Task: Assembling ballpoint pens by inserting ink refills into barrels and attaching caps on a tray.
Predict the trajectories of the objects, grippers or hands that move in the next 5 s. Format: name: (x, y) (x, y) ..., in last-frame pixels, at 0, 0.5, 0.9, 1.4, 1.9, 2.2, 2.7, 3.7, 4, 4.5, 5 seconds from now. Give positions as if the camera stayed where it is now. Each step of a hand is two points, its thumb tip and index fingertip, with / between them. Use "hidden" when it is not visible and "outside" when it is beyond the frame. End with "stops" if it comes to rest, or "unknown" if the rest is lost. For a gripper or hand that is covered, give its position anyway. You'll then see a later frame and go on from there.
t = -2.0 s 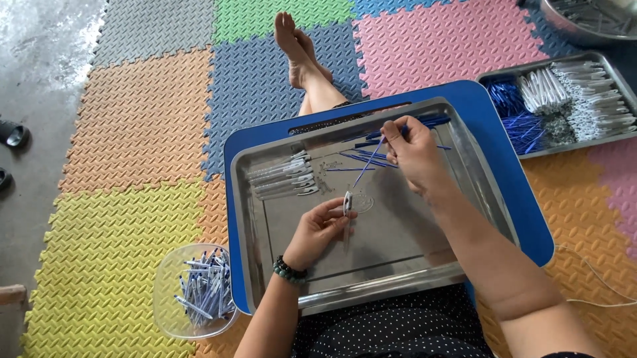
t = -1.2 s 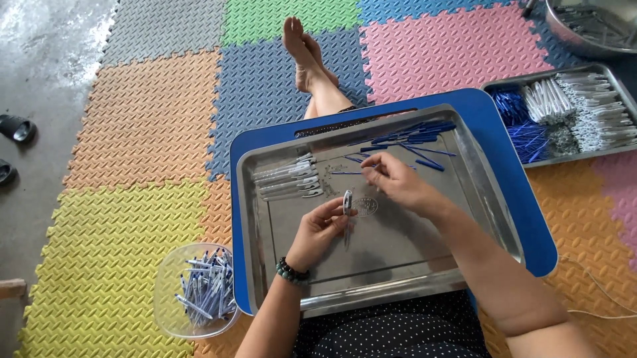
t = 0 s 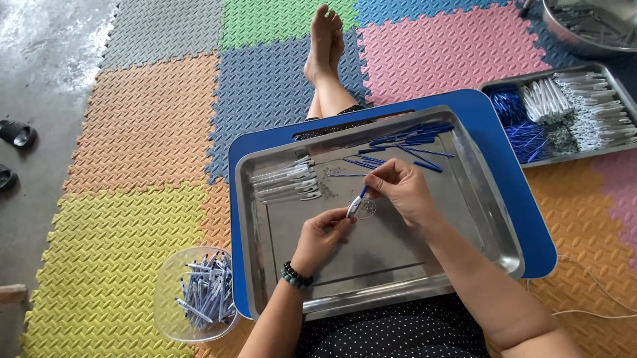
clear pen barrel with white clip: (296, 198) (296, 198) (296, 198) (296, 198) (296, 198) (296, 198) (296, 198) (299, 200) (343, 212) stops
left hand: (349, 223)/(351, 212) (345, 220)/(349, 211) (343, 219)/(348, 209) (339, 218)/(346, 212) (343, 218)/(345, 211) (346, 219)/(345, 210) (273, 214)/(275, 203) (297, 192)/(300, 183) (342, 220)/(346, 208) stops
right hand: (367, 178)/(371, 175) (369, 178)/(372, 178) (364, 186)/(368, 195) (369, 181)/(371, 189) (365, 177)/(374, 196) (366, 175)/(377, 198) (354, 179)/(356, 183) (369, 195)/(362, 182) (369, 182)/(368, 175) (360, 188)/(360, 181) (356, 196)/(352, 192)

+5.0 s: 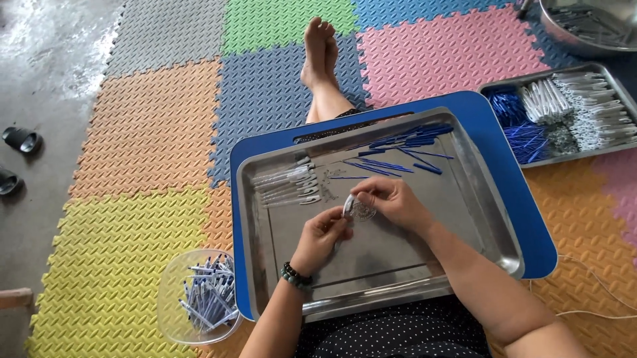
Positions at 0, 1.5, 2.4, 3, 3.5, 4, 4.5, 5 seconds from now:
clear pen barrel with white clip: (345, 213) (346, 214) (332, 207) (340, 207) (344, 211) (346, 212) (347, 212) hidden
thin blue ink refill: (351, 178) (371, 188) hidden hidden hidden hidden hidden hidden
blue pen cap: (427, 168) (427, 168) (426, 161) (362, 191) (365, 196) (363, 200) hidden hidden
left hand: (344, 222)/(349, 210) (342, 222)/(347, 211) (330, 216)/(332, 203) (336, 218)/(339, 204) (338, 220)/(343, 211) (341, 220)/(344, 211) (340, 219)/(343, 212) (303, 217)/(303, 200)
right hand: (357, 198)/(354, 194) (386, 172)/(382, 173) (429, 163)/(428, 158) (369, 190)/(367, 187) (372, 190)/(372, 189) (363, 197)/(364, 200) (364, 199)/(362, 203) (376, 185)/(366, 172)

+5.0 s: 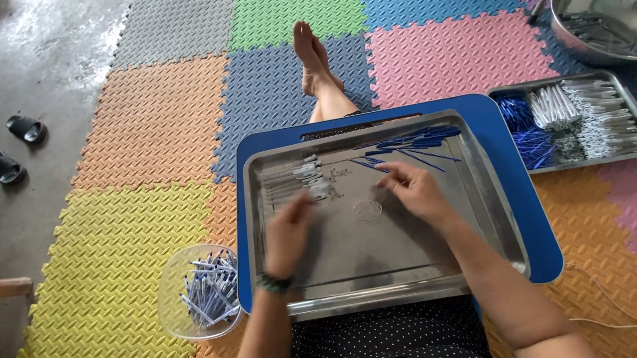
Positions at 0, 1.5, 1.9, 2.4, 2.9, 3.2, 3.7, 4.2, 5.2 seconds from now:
clear pen barrel with white clip: hidden (353, 207) (352, 210) (351, 210) (340, 205) stops
thin blue ink refill: hidden hidden hidden hidden (378, 167) (379, 172) (372, 181) (370, 184) hidden
left hand: (310, 211)/(310, 195) (351, 216)/(353, 202) (349, 218)/(353, 203) (348, 218)/(353, 205) (338, 212)/(343, 200) (335, 210)/(338, 200) (337, 210)/(341, 199) (336, 211)/(340, 200) (338, 214)/(346, 204)
right hand: (385, 182)/(375, 169) (363, 191)/(362, 184) (365, 188)/(364, 182) (360, 193)/(359, 189) (400, 174)/(399, 170) (401, 177)/(402, 175) (390, 178)/(386, 179) (389, 180)/(385, 179) (439, 135)/(430, 126)

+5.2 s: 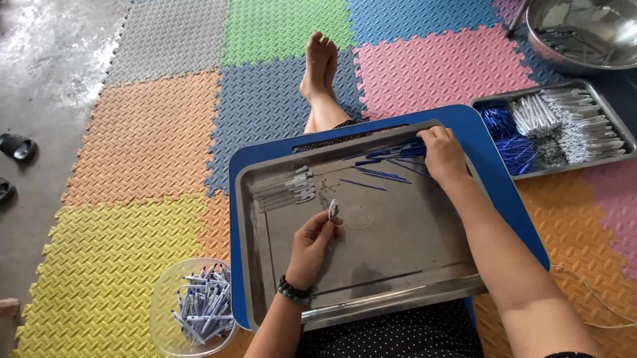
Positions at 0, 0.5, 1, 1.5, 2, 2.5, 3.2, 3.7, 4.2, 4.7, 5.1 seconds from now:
clear pen barrel with white clip: (332, 217) (333, 215) (338, 218) (344, 221) (346, 219) (345, 217) (346, 218) (193, 258) hidden hidden hidden
clear pen barrel with white clip: hidden hidden hidden hidden hidden hidden hidden hidden (298, 201) (329, 204) (343, 214)
blue pen cap: hidden (405, 156) (376, 170) (356, 192) (359, 200) hidden hidden hidden hidden hidden hidden
bunch of blue pen parts: (413, 150) (400, 167) (407, 167) stops
left hand: (330, 223)/(338, 213) (332, 222)/(337, 210) (335, 227)/(340, 213) (338, 227)/(344, 214) (342, 229)/(345, 220) (340, 226)/(343, 220) (343, 228)/(344, 223) (192, 270)/(191, 264) (293, 209)/(295, 200) (326, 215)/(327, 206) (338, 225)/(343, 215)
right hand: (427, 143)/(418, 135) (404, 162)/(405, 155) (384, 177)/(374, 164) (361, 187)/(361, 175) (362, 191)/(364, 188) (358, 196)/(355, 198) (355, 197)/(355, 203) (348, 187)/(343, 183) (356, 197)/(357, 194) (366, 180)/(366, 175) (355, 194)/(356, 190)

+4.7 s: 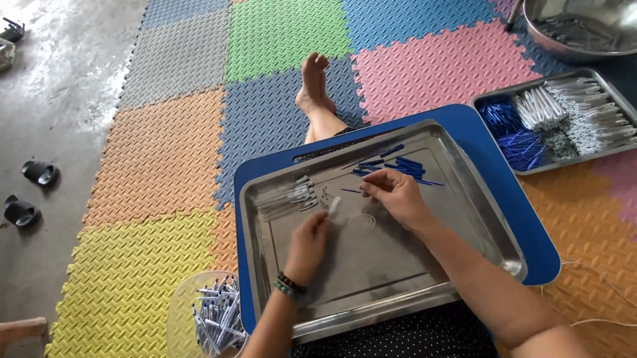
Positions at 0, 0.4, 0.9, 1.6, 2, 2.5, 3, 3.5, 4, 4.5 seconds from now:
clear pen barrel with white clip: (329, 212) (344, 221) (347, 224) (339, 224) (325, 215) (326, 215) (339, 224) (332, 220) (336, 224) (337, 233)
blue pen cap: hidden hidden hidden hidden hidden hidden hidden hidden (370, 182) (363, 193)
left hand: (327, 223)/(327, 214) (340, 232)/(345, 222) (342, 234)/(347, 225) (338, 233)/(343, 221) (324, 226)/(328, 214) (322, 224)/(325, 214) (332, 233)/(337, 222) (329, 231)/(332, 213) (338, 238)/(323, 202) (339, 241)/(325, 207)
right hand: (363, 187)/(364, 181) (354, 201)/(355, 196) (353, 202)/(357, 199) (368, 199)/(361, 190) (375, 195)/(376, 193) (376, 185)/(371, 187) (372, 185)/(366, 187) (398, 167)/(394, 161) (373, 186)/(369, 183) (364, 198)/(363, 193)

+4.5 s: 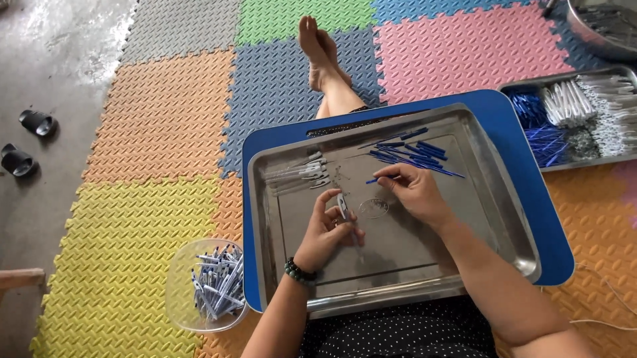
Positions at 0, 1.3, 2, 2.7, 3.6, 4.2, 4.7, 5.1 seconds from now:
clear pen barrel with white clip: (347, 217) (357, 207) (357, 207) (215, 231) hidden hidden hidden hidden
clear pen barrel with white clip: hidden hidden hidden hidden hidden (324, 180) (348, 194) (349, 196)
left hand: (348, 225)/(337, 189) (350, 219)/(354, 210) (352, 219)/(353, 211) (213, 241)/(212, 236) (293, 181)/(296, 170) (322, 190)/(324, 178) (352, 206)/(347, 193) (352, 205)/(347, 193)
right hand: (379, 184)/(378, 179) (378, 181)/(373, 181) (373, 190)/(370, 200) (359, 198)/(340, 189) (371, 194)/(366, 189) (374, 185)/(370, 182) (359, 205)/(359, 200) (356, 213)/(357, 206)

